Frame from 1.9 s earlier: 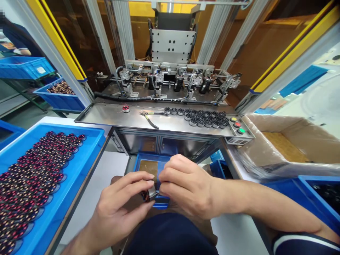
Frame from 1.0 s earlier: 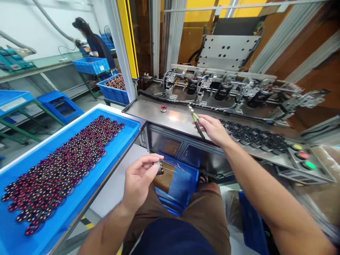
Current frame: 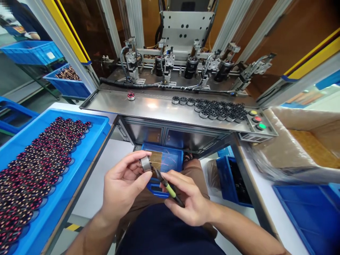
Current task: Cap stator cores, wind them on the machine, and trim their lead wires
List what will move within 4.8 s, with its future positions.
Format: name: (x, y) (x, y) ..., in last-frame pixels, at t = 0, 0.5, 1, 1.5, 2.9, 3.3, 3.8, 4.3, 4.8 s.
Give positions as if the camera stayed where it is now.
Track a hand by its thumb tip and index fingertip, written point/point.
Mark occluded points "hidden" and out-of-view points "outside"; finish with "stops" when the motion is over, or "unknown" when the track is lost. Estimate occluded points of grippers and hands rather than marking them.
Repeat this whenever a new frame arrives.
copper-wound stator: (146, 164) (146, 166) (147, 169) (148, 173) (147, 170) (148, 170) (149, 170) (60, 170) (72, 155)
green-and-black wire cutters: (168, 187) (172, 187) (170, 188) (171, 187) (177, 195) (175, 193) (180, 184) (161, 111) (152, 106)
left hand: (150, 171)/(147, 154) (144, 170)/(144, 161) (145, 174)/(147, 166) (144, 178)/(147, 170) (143, 179)/(136, 169) (143, 180)/(139, 168) (143, 180)/(137, 168) (67, 171)/(51, 161) (80, 154)/(75, 149)
right hand: (168, 202)/(160, 175) (173, 199)/(163, 174) (173, 199)/(161, 175) (171, 199)/(161, 172) (189, 222)/(167, 183) (187, 219)/(165, 181) (183, 203)/(167, 174) (168, 123)/(159, 106) (153, 111)/(155, 104)

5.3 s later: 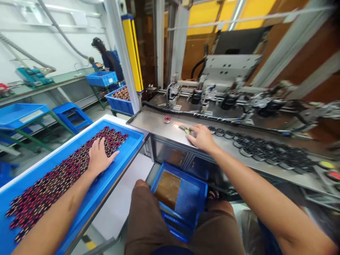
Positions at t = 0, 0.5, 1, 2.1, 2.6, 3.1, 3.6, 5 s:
red-wound stator: (167, 120) (167, 120) (170, 121) (192, 209) (191, 200) (187, 198) (196, 207) (192, 204)
left hand: (118, 149)/(105, 137) (170, 114)/(169, 112) (178, 126)/(169, 107) (204, 228)/(195, 184) (200, 210)/(197, 181) (201, 215)/(190, 175) (201, 222)/(202, 185) (208, 220)/(210, 199)
right hand: (187, 135)/(188, 130) (186, 132)/(189, 130) (188, 128)/(190, 125) outside (209, 249)/(195, 240) outside/(195, 250) (221, 227)/(220, 231) (219, 218)/(224, 227)

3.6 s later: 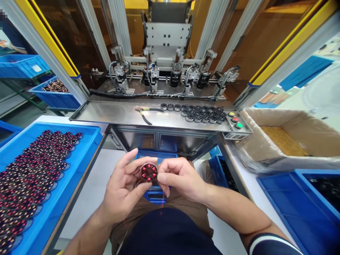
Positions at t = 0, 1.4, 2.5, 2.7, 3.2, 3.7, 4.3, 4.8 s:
red-wound stator: (149, 173) (147, 173) (147, 178) (142, 176) (146, 179) (147, 184) (147, 182) (154, 185)
left hand: (149, 183)/(139, 152) (155, 178)/(152, 162) (152, 182)/(150, 169) (151, 180)/(146, 165) (153, 184)/(150, 169) (152, 191)/(157, 173) (153, 186)/(152, 169) (161, 198)/(162, 173)
right hand: (157, 178)/(163, 182) (161, 173)/(165, 177) (161, 163)/(163, 172) (161, 180)/(161, 172) (160, 179)/(161, 184) (163, 186)/(157, 180) (164, 194)/(163, 191) (166, 207)/(159, 192)

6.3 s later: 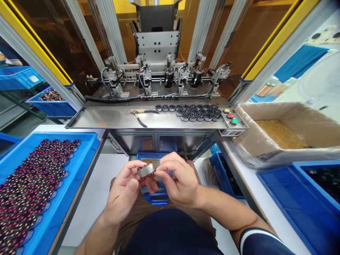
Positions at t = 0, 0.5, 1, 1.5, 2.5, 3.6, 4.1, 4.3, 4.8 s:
red-wound stator: (147, 171) (149, 179) (147, 176) (149, 180) (154, 181) (151, 172) (155, 176) (151, 170) (159, 176)
left hand: (134, 181)/(144, 167) (135, 186)/(142, 170) (151, 189)/(144, 174) (149, 192)/(141, 181) (154, 190)/(155, 172) (150, 186)/(146, 171) (152, 176)/(163, 173) (150, 183)/(142, 167) (154, 172)/(167, 173)
right hand: (160, 171)/(157, 175) (160, 178)/(157, 179) (160, 171)/(160, 179) (157, 171)/(158, 178) (164, 195)/(162, 176) (164, 173)/(164, 175) (166, 173)/(165, 175) (166, 164)/(166, 171) (171, 171)/(171, 175)

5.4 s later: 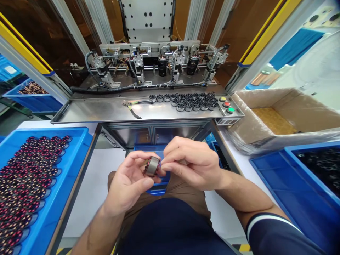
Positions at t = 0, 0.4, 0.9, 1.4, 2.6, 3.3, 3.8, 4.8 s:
red-wound stator: (152, 166) (153, 169) (153, 165) (144, 157) (151, 163) (149, 165) (148, 176) (113, 181)
left hand: (150, 179)/(147, 160) (146, 159)/(169, 175) (155, 177)/(152, 155) (147, 169)/(139, 157) (152, 173)/(150, 155) (152, 175)/(147, 159) (146, 183)/(152, 167) (115, 186)/(109, 174)
right hand: (163, 169)/(163, 170) (162, 165)/(165, 169) (162, 161)/(165, 165) (154, 164)/(158, 174) (155, 174)/(156, 157) (162, 167)/(167, 173) (157, 176)/(161, 178) (133, 152)/(135, 152)

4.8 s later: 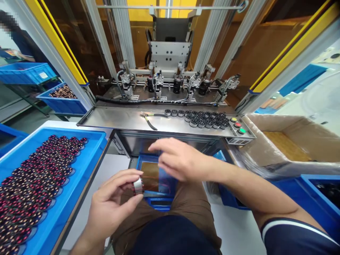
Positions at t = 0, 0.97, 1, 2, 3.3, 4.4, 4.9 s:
green-and-black wire cutters: (150, 118) (163, 130) (165, 138) (172, 195) (172, 192) (176, 180) (183, 202)
red-wound stator: (138, 186) (130, 174) (131, 173) (149, 172) (149, 178) (148, 179) (151, 180)
left hand: (138, 191)/(137, 178) (126, 175)/(125, 167) (127, 174)/(127, 166) (153, 179)/(149, 164) (148, 184)/(149, 176) (148, 184)/(145, 172) (146, 184)/(150, 177)
right hand: (158, 160)/(159, 161) (168, 132)/(157, 131) (171, 140)/(159, 138) (172, 209)/(164, 183) (175, 206)/(165, 179) (180, 195)/(168, 173) (196, 229)/(179, 190)

